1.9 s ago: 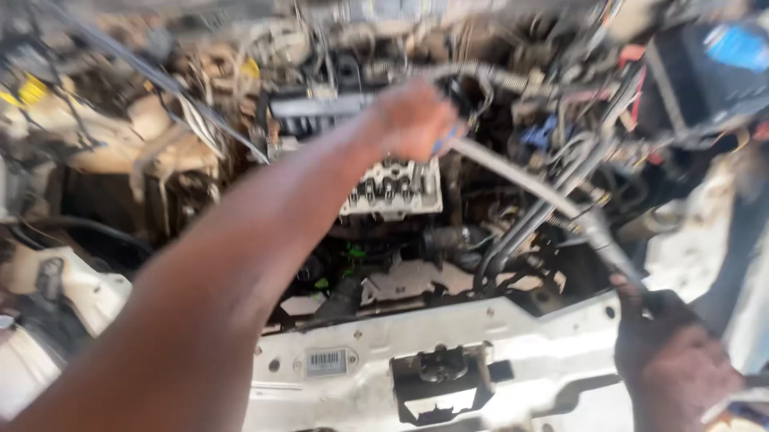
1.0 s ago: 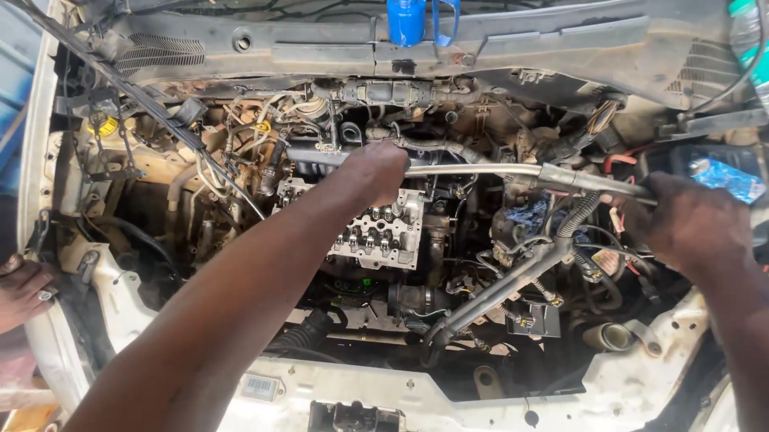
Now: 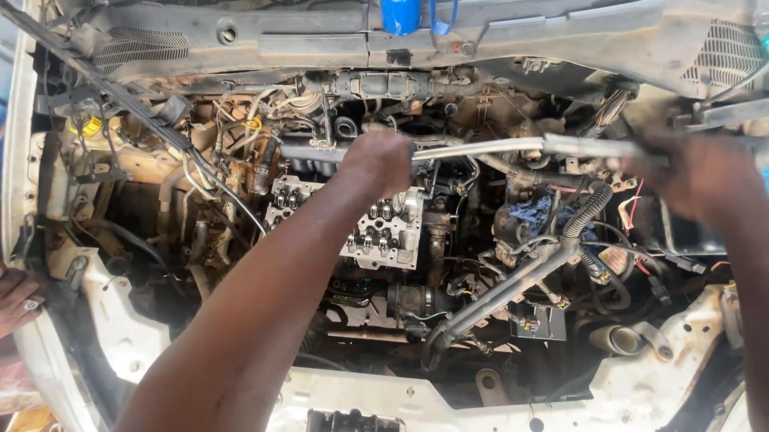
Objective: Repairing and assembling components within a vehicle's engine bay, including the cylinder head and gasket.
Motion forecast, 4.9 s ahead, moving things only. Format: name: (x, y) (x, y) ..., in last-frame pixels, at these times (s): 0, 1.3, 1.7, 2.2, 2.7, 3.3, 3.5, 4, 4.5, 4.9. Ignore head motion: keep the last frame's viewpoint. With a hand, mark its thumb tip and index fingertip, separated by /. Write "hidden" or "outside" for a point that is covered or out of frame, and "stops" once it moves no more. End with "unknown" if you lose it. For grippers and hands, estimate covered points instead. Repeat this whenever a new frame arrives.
bent steel socket wrench bar: (471, 149) (415, 224) (436, 219) (467, 171) (466, 145) (473, 155) (478, 150) (476, 154) (481, 185) (454, 172)
metal extension pipe: (637, 150) (458, 382) (510, 353) (631, 209) (622, 139) (627, 175) (627, 174) (624, 192) (580, 323) (573, 287)
left hand: (400, 170)/(395, 169) (389, 182)/(405, 182) (381, 187)/(391, 178) (383, 179)/(394, 176) (390, 178)/(392, 173) (418, 162)/(407, 159) (410, 142)/(406, 137) (402, 148)/(418, 139) (425, 151)/(427, 139) (379, 150)/(388, 143)
right hand: (620, 165)/(644, 149) (438, 396)/(466, 430) (504, 376)/(524, 385) (618, 221)/(640, 207) (618, 154)/(641, 140) (604, 184)/(630, 167) (607, 178)/(646, 161) (609, 193)/(605, 191) (557, 331)/(589, 360) (560, 296)/(594, 321)

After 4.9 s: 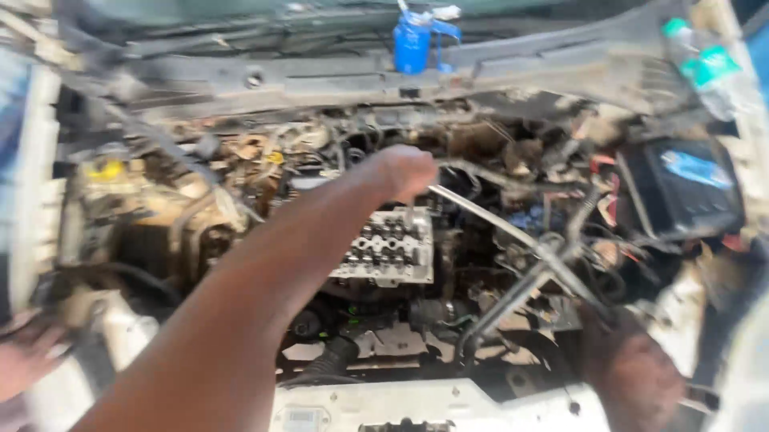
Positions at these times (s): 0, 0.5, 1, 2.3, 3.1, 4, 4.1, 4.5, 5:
bent steel socket wrench bar: (477, 211) (347, 156) (281, 155) (281, 133) (260, 141) (270, 143) (270, 139) (278, 128) (285, 175)
metal extension pipe: (591, 300) (493, 193) (413, 152) (404, 78) (375, 95) (392, 92) (394, 92) (400, 91) (395, 190)
left hand: (409, 196)/(415, 190) (259, 166)/(269, 164) (225, 175)/(223, 182) (236, 177)/(243, 178) (221, 168)/(233, 176) (241, 167)/(246, 170) (235, 165)/(245, 163) (235, 144)/(239, 140) (227, 174)/(242, 164)
right hand: (584, 308)/(613, 327) (483, 208)/(513, 207) (404, 161)/(434, 153) (407, 87)/(425, 79) (361, 107)/(377, 82) unknown

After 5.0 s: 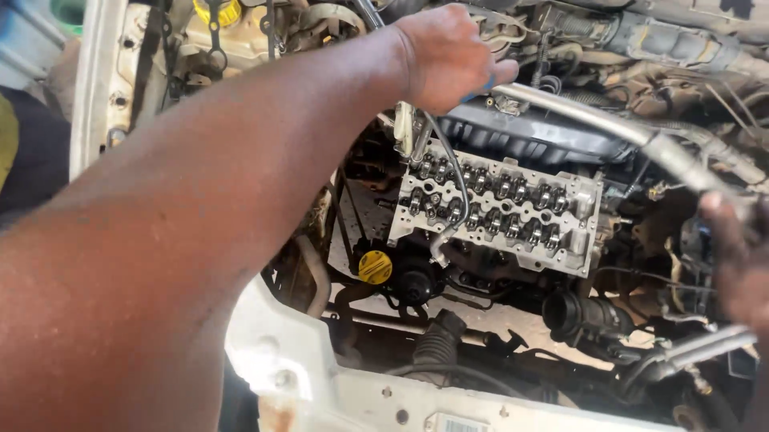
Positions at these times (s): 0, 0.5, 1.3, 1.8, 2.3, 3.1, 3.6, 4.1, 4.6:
bent steel socket wrench bar: (565, 108) (564, 164) (592, 77) (573, 144) (584, 162) (627, 71) (621, 26) (618, 32) (617, 34)
metal extension pipe: (709, 186) (688, 318) outside (695, 284) (752, 323) (620, 388) (618, 387) outside outside
left hand: (454, 74)/(485, 65) (452, 113)/(482, 92) (483, 88)/(472, 91) (485, 85)/(475, 82) (475, 115)/(482, 106) (474, 84)/(483, 78) (476, 89)/(472, 83) (488, 75)/(496, 83) (518, 88)/(492, 85)
right hand: (715, 209)/(739, 223) (688, 334)/(714, 367) (768, 146)/outside (683, 298)/(678, 309) (748, 350)/outside (603, 394)/(620, 364) (597, 383)/(616, 357) outside outside

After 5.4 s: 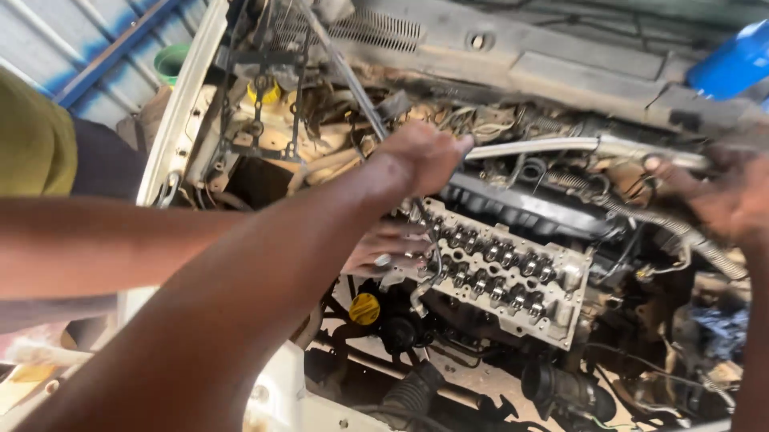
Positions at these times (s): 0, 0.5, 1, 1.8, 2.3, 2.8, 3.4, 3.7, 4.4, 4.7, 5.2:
bent steel socket wrench bar: (526, 146) (515, 161) (503, 207) (492, 200) (491, 199) (486, 176) (497, 190) (487, 179) (352, 321) (467, 263) (476, 219)
metal extension pipe: (685, 158) (675, 185) (650, 307) (693, 257) (689, 236) (662, 158) (660, 201) (659, 216) (609, 347) (586, 405) (659, 276)
left hand: (458, 149)/(450, 157) (440, 155)/(445, 150) (455, 163)/(445, 160) (390, 209)/(400, 209) (399, 219)/(404, 216) (409, 217)/(412, 214) (439, 189)/(427, 198) (401, 177)/(416, 161) (281, 251)/(331, 255) (388, 220)/(394, 217) (395, 214)/(392, 216)
right hand: (667, 168)/(697, 159) (653, 192)/(655, 203) (631, 313)/(677, 336) (654, 266)/(694, 278) (658, 247)/(699, 258) (631, 178)/(673, 151) (609, 214)/(663, 193) (619, 219)/(664, 210) unknown

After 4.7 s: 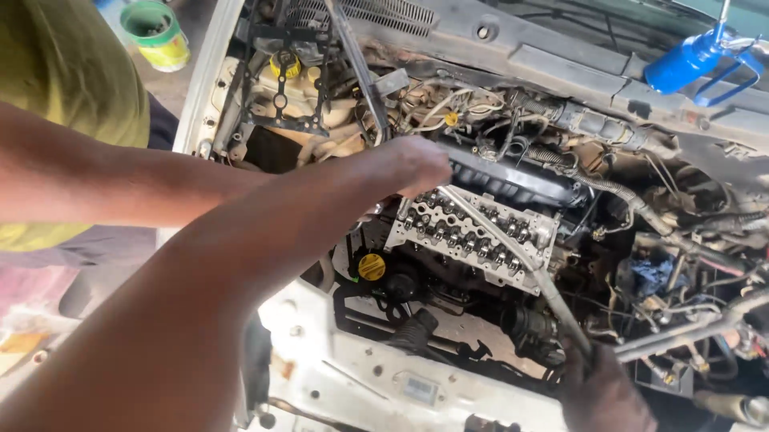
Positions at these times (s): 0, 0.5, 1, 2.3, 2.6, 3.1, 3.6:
bent steel socket wrench bar: (483, 222) (489, 186) (488, 159) (502, 171) (496, 198) (506, 223) (621, 186)
metal extension pipe: (574, 334) (629, 228) (634, 171) (634, 207) (612, 264) (621, 317) outside
left hand: (416, 187)/(418, 186) (422, 182)/(417, 185) (414, 180)/(412, 176) (425, 161)/(446, 149) (418, 178)/(447, 167) (460, 194)/(436, 188) (515, 203)/(497, 179)
right hand: (572, 346)/(585, 359) (627, 235)/(643, 240) (629, 185)/(640, 178) (613, 211)/(638, 216) (593, 264)/(609, 273) (613, 323)/(635, 332) outside

